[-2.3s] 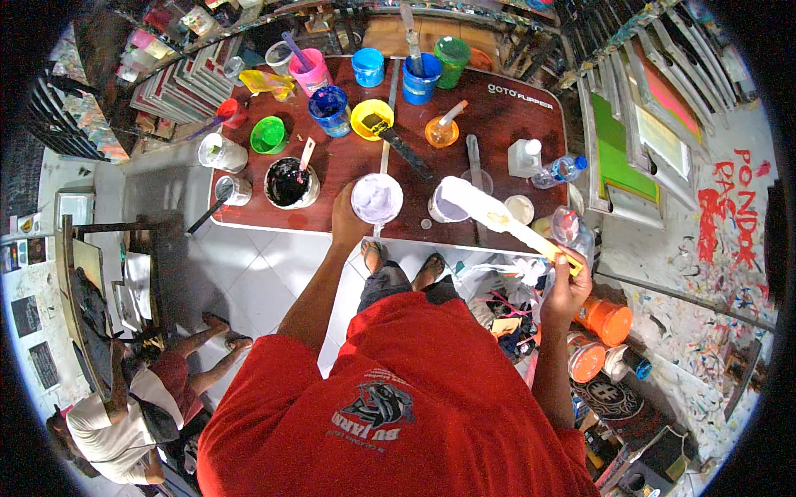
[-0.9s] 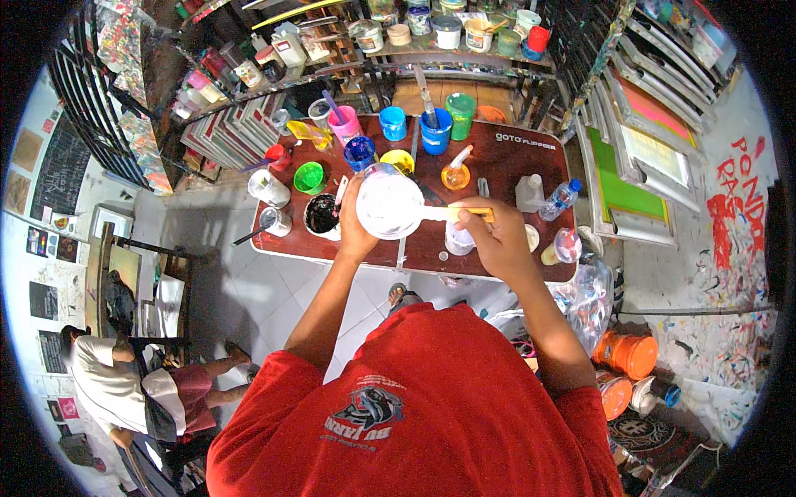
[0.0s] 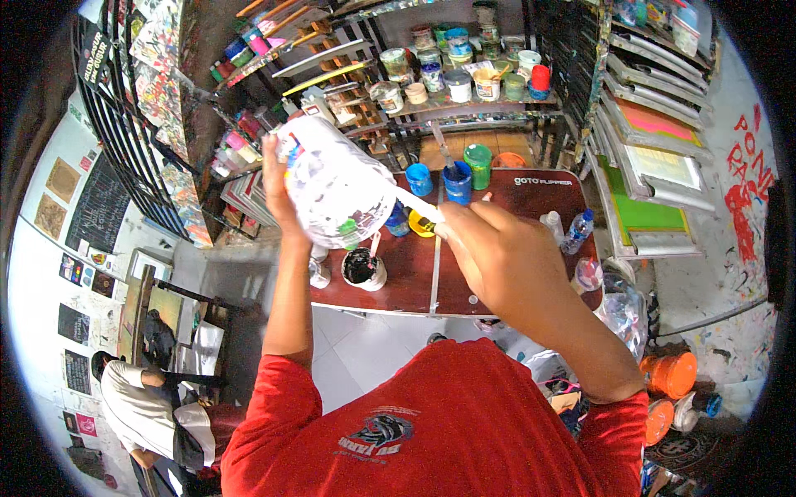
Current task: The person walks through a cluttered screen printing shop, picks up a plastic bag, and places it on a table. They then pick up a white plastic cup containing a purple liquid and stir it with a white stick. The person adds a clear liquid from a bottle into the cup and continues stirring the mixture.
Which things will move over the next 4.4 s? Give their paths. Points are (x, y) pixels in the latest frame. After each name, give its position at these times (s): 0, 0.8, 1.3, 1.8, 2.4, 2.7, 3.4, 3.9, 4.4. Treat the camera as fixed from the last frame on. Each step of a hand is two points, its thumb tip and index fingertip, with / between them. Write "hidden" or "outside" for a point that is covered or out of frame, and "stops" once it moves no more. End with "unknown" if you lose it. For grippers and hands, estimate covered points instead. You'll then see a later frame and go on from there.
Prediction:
clear jar coated with lavender ink: (333, 184) (288, 122) (289, 115) (302, 112) (324, 95) (298, 71) (275, 61) (304, 76) (330, 105)
ink-coated spatula with yellow handle: (404, 198) (344, 169) (323, 161) (352, 153) (381, 74) (358, 73) (322, 101) (327, 122) (381, 149)
left hand: (296, 163)/(272, 141) (278, 102)/(213, 114) (288, 120)/(272, 99) (302, 102)/(244, 96) (309, 84)/(264, 68) (288, 61)/(233, 50) (263, 47)/(199, 55) (279, 73)/(242, 66) (314, 117)/(281, 97)
right hand: (454, 242)/(449, 213) (375, 182)/(365, 200) (358, 186)/(339, 196) (400, 185)/(390, 186) (453, 137)/(455, 119) (409, 88)/(416, 89) (356, 118)/(340, 146) (357, 142)/(337, 157) (399, 154)/(395, 162)

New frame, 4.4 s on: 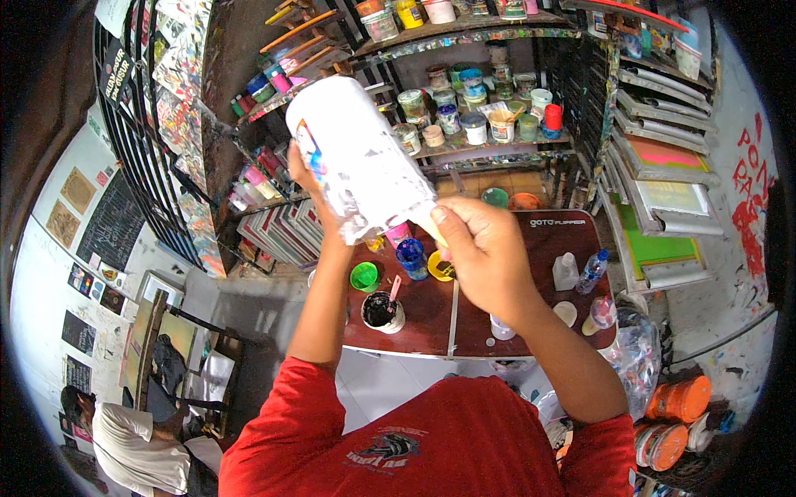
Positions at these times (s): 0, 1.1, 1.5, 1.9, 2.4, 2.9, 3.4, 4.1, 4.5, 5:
clear jar coated with lavender ink: (358, 158) (364, 217) (345, 209) (341, 208) (343, 208) (351, 205) (404, 222) (450, 287) (455, 302) (451, 306)
ink-coated spatula with yellow handle: (417, 211) (421, 260) (397, 254) (396, 254) (412, 259) (440, 261) (485, 274) (549, 318) (540, 324) (520, 319)
left hand: (342, 169)/(310, 147) (299, 211)/(346, 166) (307, 183)/(340, 155) (305, 195)/(333, 157) (304, 199)/(338, 160) (314, 203)/(347, 173) (344, 228)/(385, 198) (403, 288)/(434, 273) (414, 304)/(442, 293) (412, 311)/(439, 298)
right hand: (435, 217)/(429, 224) (441, 270)/(432, 290) (426, 266)/(409, 287) (431, 270)/(417, 290) (449, 278)/(434, 289) (482, 285)/(470, 303) (527, 299)/(525, 315) (584, 336)/(581, 352) (569, 331)/(573, 341) (540, 324)/(544, 328)

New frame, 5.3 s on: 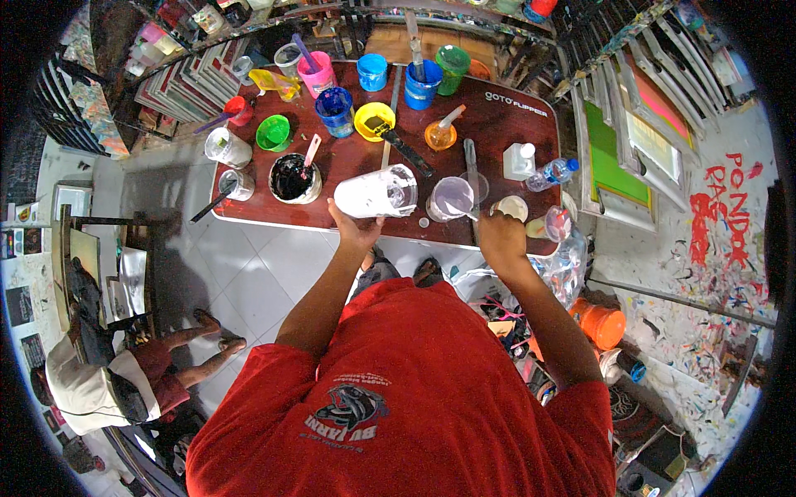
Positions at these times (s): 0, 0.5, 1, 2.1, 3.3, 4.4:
clear jar coated with lavender ink: (377, 194) (371, 200) (359, 188) (345, 199) stops
ink-coated spatula with yellow handle: (466, 212) (472, 212) (469, 211) (472, 229) (491, 231) (486, 256)
left hand: (327, 200)/(360, 185) (337, 207)/(362, 199) (341, 209)/(370, 201) (459, 220)/(443, 198) stops
right hand: (487, 226)/(488, 229) (485, 228)/(496, 220) (482, 229)/(493, 219) (481, 258)/(489, 252) (519, 262)/(511, 273) (509, 286)/(501, 298)

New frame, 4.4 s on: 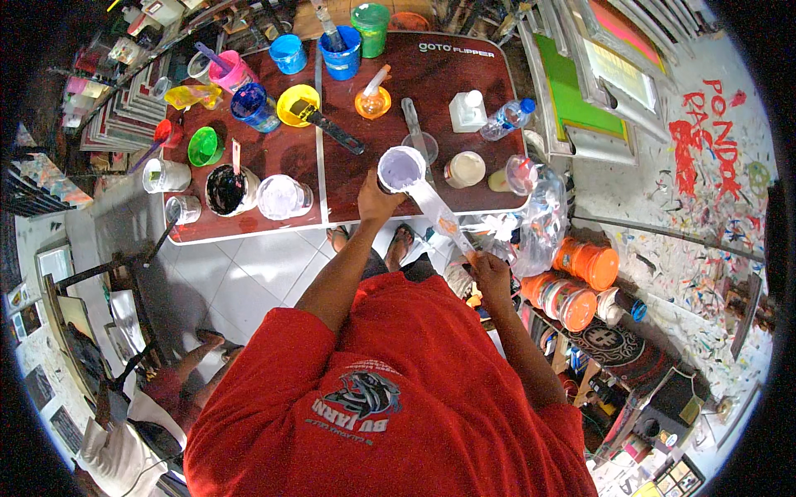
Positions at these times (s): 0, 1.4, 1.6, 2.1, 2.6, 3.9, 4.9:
clear jar coated with lavender ink: (284, 198) (284, 198) (284, 198) (284, 198) (289, 196) (243, 163) (256, 149)
ink-coated spatula with yellow handle: (445, 224) (445, 222) (457, 223) (475, 201) (378, 193) (277, 194) (294, 193)
left hand: (407, 192)/(383, 172) (409, 192)/(382, 173) (411, 193)/(384, 173) (384, 235)/(356, 208) (314, 215)/(286, 193) (252, 160)/(211, 145) (255, 146)/(212, 133)
right hand: (477, 253)/(471, 266) (471, 268)/(471, 249) (484, 270)/(481, 252) (501, 253)/(497, 242) (431, 224)/(430, 217) (304, 204)/(303, 224) (324, 202)/(320, 221)

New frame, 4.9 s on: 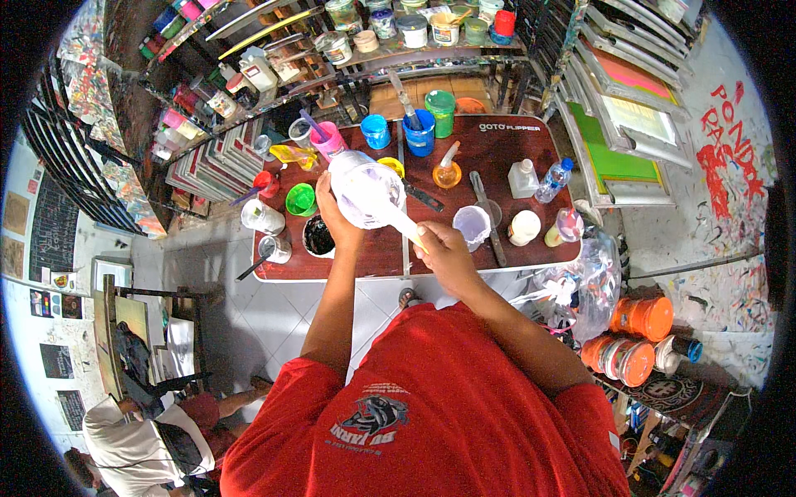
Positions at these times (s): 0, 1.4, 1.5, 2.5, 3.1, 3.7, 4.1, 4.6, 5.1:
clear jar coated with lavender ink: (367, 190) (414, 234) (412, 234) (381, 238) stops
ink-coated spatula with yellow handle: (398, 220) (506, 243) (507, 242) (497, 254) (496, 257) (502, 268) (510, 283) (539, 262) (529, 256)
white plastic cup of lavender ink: (471, 227) (471, 227) (471, 227) (471, 227) (472, 226) (476, 227) (472, 222) (479, 216) (485, 192)
left hand: (363, 191)/(330, 175) (415, 259)/(394, 239) (414, 260)/(392, 241) (433, 277)/(412, 257) (474, 253)/(452, 230) (474, 248)/(457, 231) (475, 249)/(457, 229) (484, 241)/(469, 222) (489, 218)/(475, 203)
right hand: (421, 227)/(415, 244) (540, 261)/(540, 263) (538, 263)/(540, 263) (518, 291)/(523, 273) (516, 297)/(519, 281) (526, 308)/(528, 292) (537, 311)/(537, 300) (566, 290)/(558, 299) (562, 286)/(552, 300)

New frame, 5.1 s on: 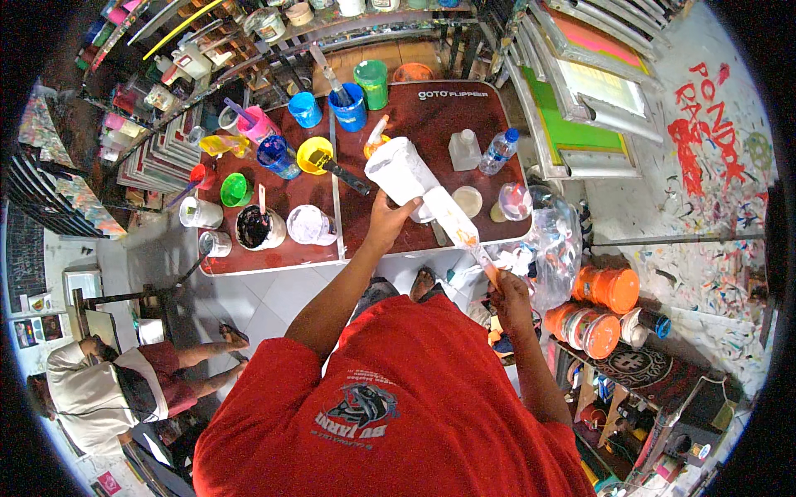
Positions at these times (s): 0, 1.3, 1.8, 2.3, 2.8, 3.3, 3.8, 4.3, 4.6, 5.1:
ink-coated spatula with yellow handle: (466, 240) (477, 203) (465, 210) (437, 246) (456, 241) (449, 237) (434, 240) (417, 230) (414, 217) (391, 209)
white plastic cup of lavender ink: (403, 178) (399, 192) (387, 191) (389, 209) (412, 220) (409, 220) (416, 228) (409, 227) (398, 213) (385, 210)
left hand: (418, 200)/(404, 183) (411, 216)/(394, 191) (395, 221)/(370, 194) (389, 232)/(365, 205) (402, 241)/(386, 209) (395, 236)/(387, 203) (404, 241)/(389, 209) (408, 249)/(390, 221) (406, 236)/(389, 212) (396, 232)/(381, 212)
right hand: (504, 273)/(494, 287) (519, 239)/(507, 255) (514, 245)/(502, 244) (484, 282)/(479, 266) (494, 257)/(495, 256) (480, 262)/(476, 250) (456, 250)/(456, 255) (432, 237)/(442, 218) (540, 250)/(514, 246) (558, 331)/(546, 323)

